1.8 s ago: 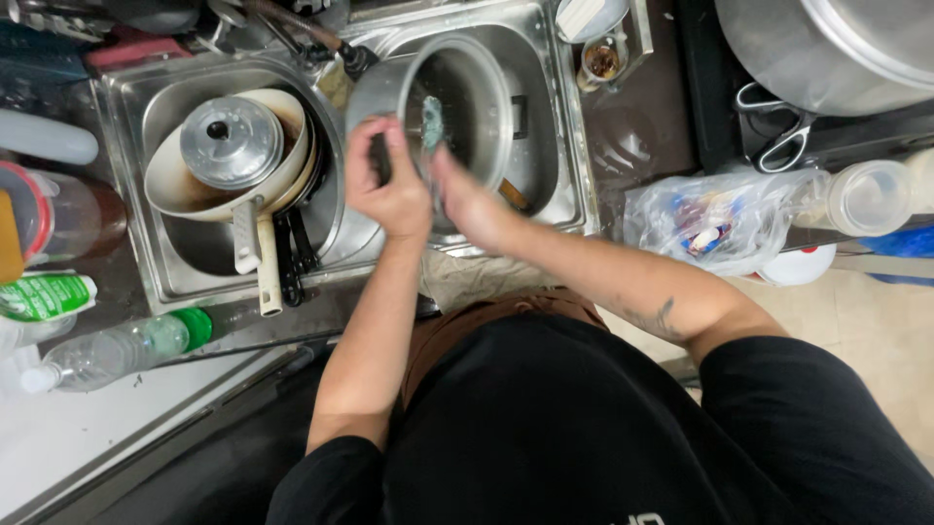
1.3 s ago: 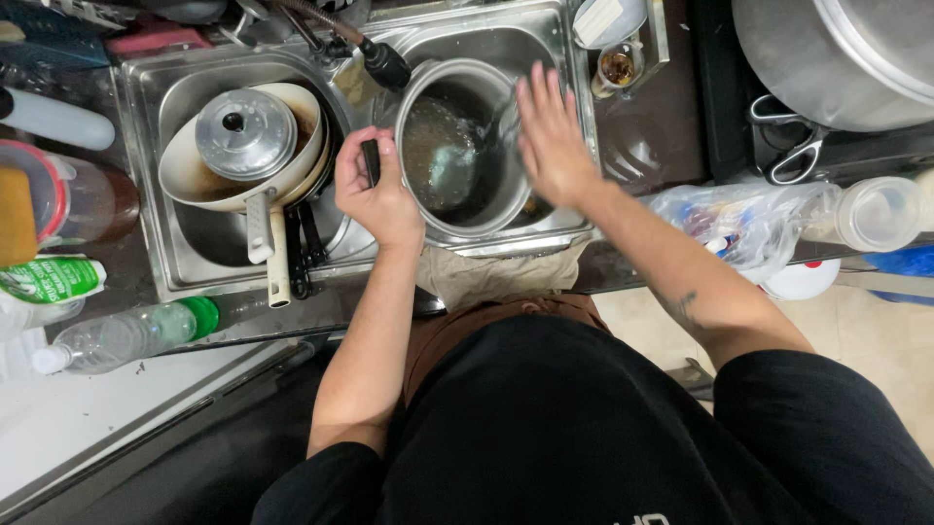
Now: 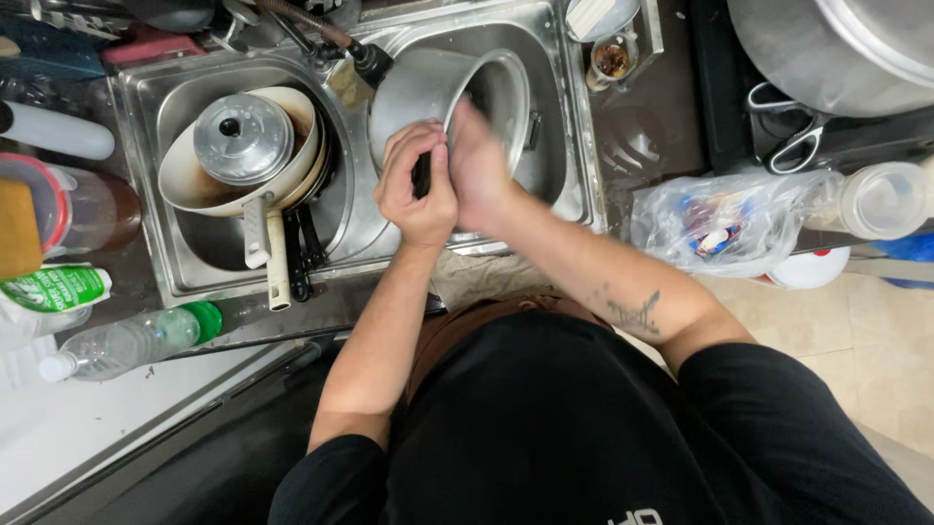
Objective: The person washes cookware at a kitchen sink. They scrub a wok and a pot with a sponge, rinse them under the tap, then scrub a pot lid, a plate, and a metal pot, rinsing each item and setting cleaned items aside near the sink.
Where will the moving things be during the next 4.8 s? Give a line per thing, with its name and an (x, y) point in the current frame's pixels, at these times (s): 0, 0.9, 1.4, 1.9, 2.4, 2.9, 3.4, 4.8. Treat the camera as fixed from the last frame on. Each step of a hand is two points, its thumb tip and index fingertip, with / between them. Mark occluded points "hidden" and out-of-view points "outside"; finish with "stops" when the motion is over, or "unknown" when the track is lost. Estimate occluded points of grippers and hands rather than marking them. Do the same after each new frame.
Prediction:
metal pot with black handles: (447, 122) (467, 142) (480, 154) (426, 155) (438, 141) (472, 127) (472, 171) (437, 170)
gray-green scouring cloth: (447, 155) (459, 123) (445, 145) (431, 166) hidden hidden hidden (412, 89)
left hand: (438, 138)/(436, 134) (383, 129)/(365, 117) (422, 143)/(414, 134) (397, 144)/(387, 137) (466, 157)/(473, 150) (402, 170)/(407, 160) (407, 151)/(409, 191) (403, 186)/(416, 182)
right hand: (444, 145)/(418, 130) (468, 176)/(460, 153) (430, 166)/(420, 178) (476, 199)/(449, 167) (489, 110)/(440, 128) (556, 81)/(515, 103) (491, 110)/(486, 117) (439, 90)/(412, 84)

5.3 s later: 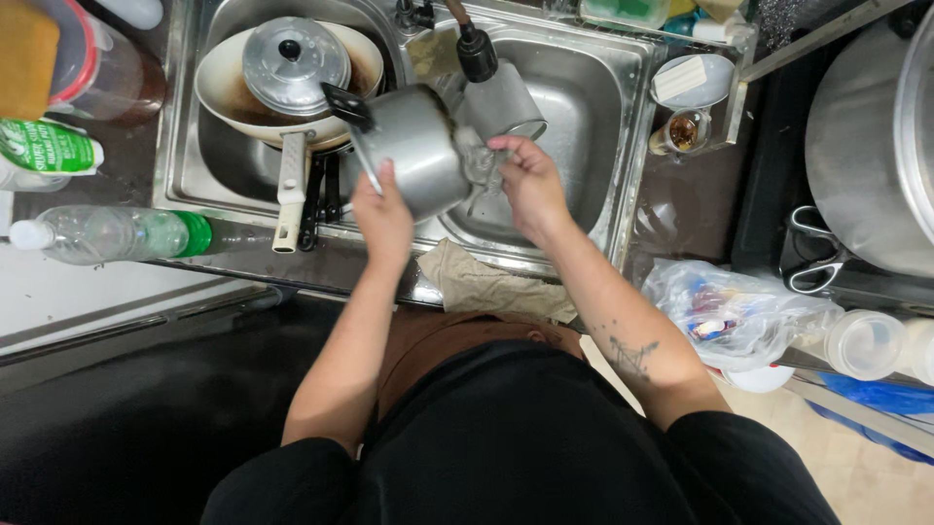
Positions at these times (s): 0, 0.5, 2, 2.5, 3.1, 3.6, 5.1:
metal pot with black handles: (409, 150) (379, 143) (267, 59) stops
gray-green scouring cloth: (480, 163) (549, 190) (557, 212) (547, 206) (537, 205) (543, 197) hidden
translucent plastic pitcher: (504, 105) (504, 105) (567, 127) (545, 123) (521, 125) (524, 116) (500, 104)
left hand: (387, 166)/(397, 172) (304, 164)/(333, 158) (224, 99)/(187, 112) (317, 64)/(295, 48) (442, 47)/(439, 27) (503, 82)/(499, 49) (456, 81)/(444, 73)
right hand: (502, 169)/(495, 146) (529, 183)/(548, 182) (593, 171)/(568, 165) (584, 162)/(557, 161) (568, 154)/(540, 158) (566, 139)/(542, 143) (505, 97)/(498, 76)

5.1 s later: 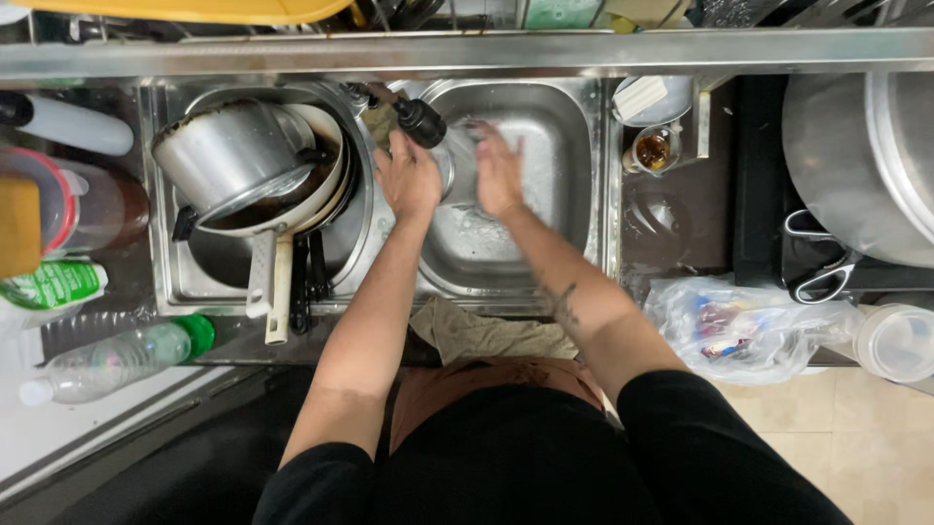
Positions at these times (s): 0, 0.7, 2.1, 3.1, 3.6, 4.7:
translucent plastic pitcher: (455, 163) (456, 139) (473, 142) (464, 153) (461, 175) (464, 172)
left hand: (415, 138)/(404, 131) (458, 137)/(432, 114) (487, 177)/(440, 110) (479, 186)/(424, 131) (436, 160)/(398, 153) (425, 148)/(415, 138)
right hand: (466, 145)/(457, 124) (500, 123)/(486, 101) (480, 170)/(445, 144) (461, 188)/(430, 167) (507, 139)/(497, 113) (465, 155)/(459, 127)

